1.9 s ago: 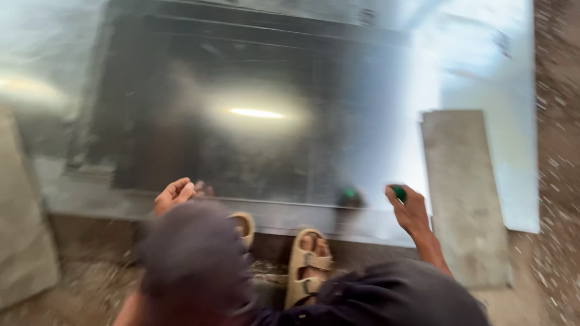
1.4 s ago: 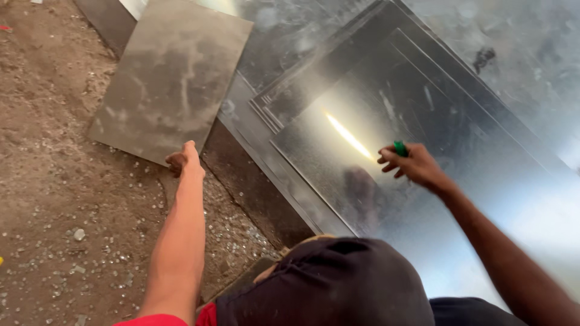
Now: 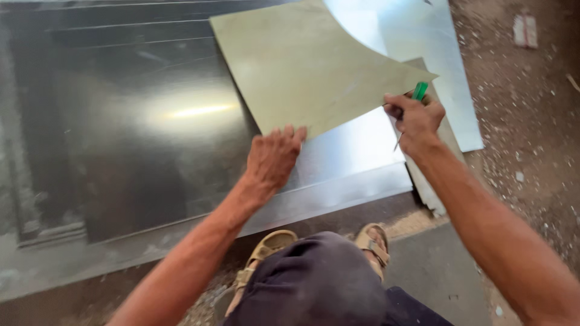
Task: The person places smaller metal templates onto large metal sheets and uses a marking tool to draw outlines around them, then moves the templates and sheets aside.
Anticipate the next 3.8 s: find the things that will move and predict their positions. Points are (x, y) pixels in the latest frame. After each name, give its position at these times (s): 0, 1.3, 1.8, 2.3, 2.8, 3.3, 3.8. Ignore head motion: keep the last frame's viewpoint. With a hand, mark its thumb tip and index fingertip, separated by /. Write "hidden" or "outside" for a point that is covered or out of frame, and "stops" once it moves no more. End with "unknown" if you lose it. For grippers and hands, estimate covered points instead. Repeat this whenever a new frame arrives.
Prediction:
green-handled scriber: (414, 103) (395, 131) (387, 140) (390, 160) (366, 193) (363, 187) (358, 186)
olive rectangular metal template: (304, 71) (338, 66) (341, 63) (332, 76) (299, 104) (274, 109) (269, 110)
large shiny metal sheet: (236, 127) (236, 127) (236, 127) (236, 127) (211, 114) (184, 136) (175, 140)
left hand: (288, 142)/(292, 136) (278, 149)/(262, 146) (283, 132)/(280, 131) (278, 171)/(274, 176) (251, 195)/(245, 198) (248, 196)/(246, 199) (244, 195)/(244, 198)
right hand: (386, 95)/(397, 93) (384, 129)/(396, 118) (385, 128)/(383, 130) (383, 151)/(382, 157) (364, 176)/(359, 175) (357, 173)/(353, 176) (352, 173)/(349, 177)

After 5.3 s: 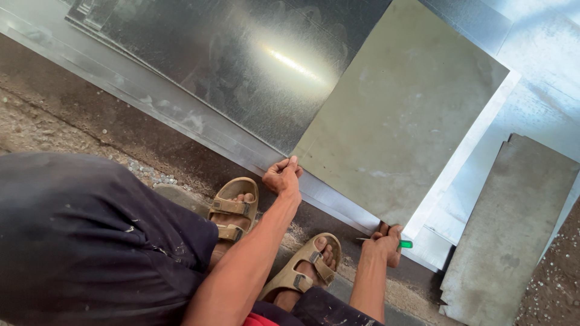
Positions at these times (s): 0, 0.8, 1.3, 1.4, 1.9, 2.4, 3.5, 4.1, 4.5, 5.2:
olive rectangular metal template: (401, 110) (409, 109) (403, 112) (400, 113) (405, 112) (412, 104) (408, 110) stops
large shiny metal sheet: (295, 59) (322, 46) (296, 42) (293, 45) (299, 46) (299, 45) (301, 55) (319, 58) (329, 56) (310, 52)

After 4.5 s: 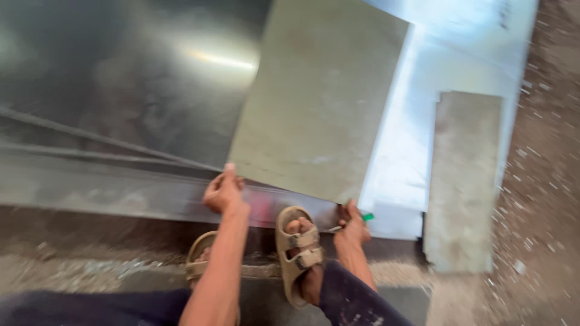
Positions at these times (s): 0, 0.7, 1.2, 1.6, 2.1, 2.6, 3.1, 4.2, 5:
green-handled scriber: (359, 221) (355, 220) (356, 219) (354, 221) (352, 226) (353, 234) (351, 225) outside outside
olive rectangular metal template: (319, 95) (318, 91) (307, 91) (305, 91) (308, 96) (319, 106) (308, 103) (326, 93) (326, 93)
large shiny metal sheet: (217, 63) (200, 63) (193, 70) (195, 72) (195, 73) (207, 77) (191, 75) (225, 49) (225, 49)
left hand: (229, 167)/(228, 174) (233, 178)/(230, 183) (232, 184)/(229, 187) (228, 182)/(226, 186) (229, 182)/(227, 185) (233, 182)/(229, 185) (230, 185)/(229, 189) (298, 70)/(316, 29) (299, 69)/(326, 33)
right hand: (350, 201)/(352, 205) (356, 203)/(353, 205) (357, 202)/(353, 204) (353, 204)/(351, 205) (353, 208)/(350, 209) (354, 214)/(350, 217) (349, 210)/(347, 214) outside outside/(333, 3)

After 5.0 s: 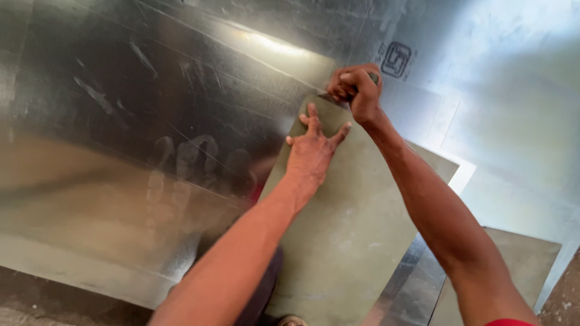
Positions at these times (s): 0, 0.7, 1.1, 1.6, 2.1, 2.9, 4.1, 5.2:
green-handled scriber: (362, 82) (453, 167) (451, 179) (418, 253) outside (386, 275) (320, 277) (341, 181)
olive rectangular metal template: (349, 222) (349, 222) (349, 222) (349, 222) (349, 222) (407, 251) (501, 189) (501, 189)
large shiny metal sheet: (217, 172) (217, 172) (217, 172) (217, 172) (217, 172) (217, 172) (52, 118) outside
left hand: (311, 158)/(344, 118) (385, 182)/(400, 160) (390, 182)/(416, 157) (370, 251)/(389, 232) (356, 289)/(376, 261) (300, 236)/(291, 226) (74, 217)/(92, 225) outside
right hand: (344, 74)/(351, 94) (443, 160)/(449, 175) (465, 177)/(456, 190) (417, 242)/(406, 245) outside (383, 271)/(395, 265) (302, 268)/(307, 260) (345, 169)/(351, 161)

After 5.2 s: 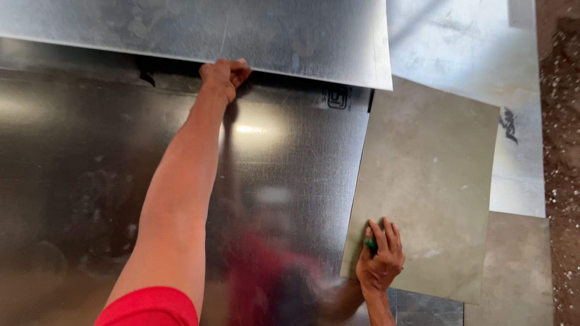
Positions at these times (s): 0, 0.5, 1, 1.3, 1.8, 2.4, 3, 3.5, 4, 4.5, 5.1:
green-handled scriber: (371, 245) (375, 238) (398, 297) (400, 307) (429, 314) (409, 300) (398, 293) (388, 306) (386, 304) (393, 298) (403, 320)
large shiny metal sheet: (213, 27) (204, 45) stops
large shiny metal sheet: (163, 208) (163, 208) (163, 208) (163, 208) (179, 217) (189, 211) (189, 211) (189, 211) (189, 211) (192, 209) (173, 197)
left hand: (244, 63)/(241, 63) (240, 126)/(242, 122) (77, 300)/(73, 287) (128, 293)/(132, 288) (132, 274)/(133, 276) (114, 277)/(116, 280) (112, 278)/(113, 281) (109, 280)/(112, 281) (104, 283)/(106, 283) (103, 281)/(106, 281) (113, 276)/(113, 278)
right hand: (371, 233)/(374, 223) (379, 227)/(381, 217) (399, 283)/(407, 272) (393, 294)/(401, 286) (401, 312)/(406, 309) (399, 296)/(398, 289) (386, 295)/(387, 283) (390, 289)/(387, 281) (384, 287)/(381, 281) (387, 302)/(383, 285) (386, 302)/(390, 303)

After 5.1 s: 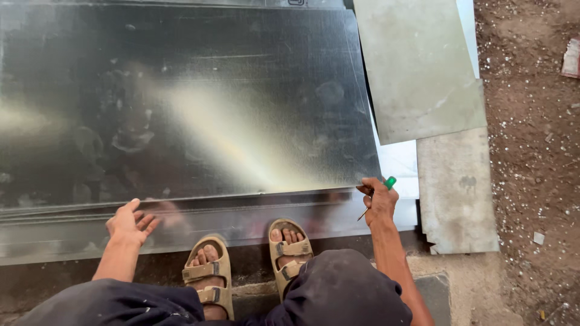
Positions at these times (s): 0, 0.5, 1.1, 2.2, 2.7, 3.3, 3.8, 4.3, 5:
green-handled scriber: (382, 192) (469, 173) (501, 250) outside (430, 266) (276, 184) (318, 163) (329, 177) (314, 209)
narrow notched metal template: (455, 177) (455, 177) (481, 180) (486, 266) (522, 269) (248, 133) (218, 151) (195, 163) (177, 184)
large shiny metal sheet: (181, 104) (253, 102) (311, 129) (311, 129) (311, 129) (311, 129) (311, 129) (311, 129) (215, 95)
left hand: (135, 201)/(134, 207) (186, 202)/(189, 202) (241, 206)/(236, 202) (439, 288)/(439, 281) (436, 275)/(431, 269) (125, 209)/(109, 207) (114, 233)/(94, 233) (90, 224)/(76, 230) (69, 237)/(66, 231)
right hand: (367, 182)/(370, 183) (448, 166)/(448, 163) (497, 240)/(496, 250) (547, 319)/(523, 314) (569, 278)/(565, 276) (266, 174)/(269, 177) (310, 165)/(326, 150) (318, 168)/(319, 172) (306, 195)/(312, 202)

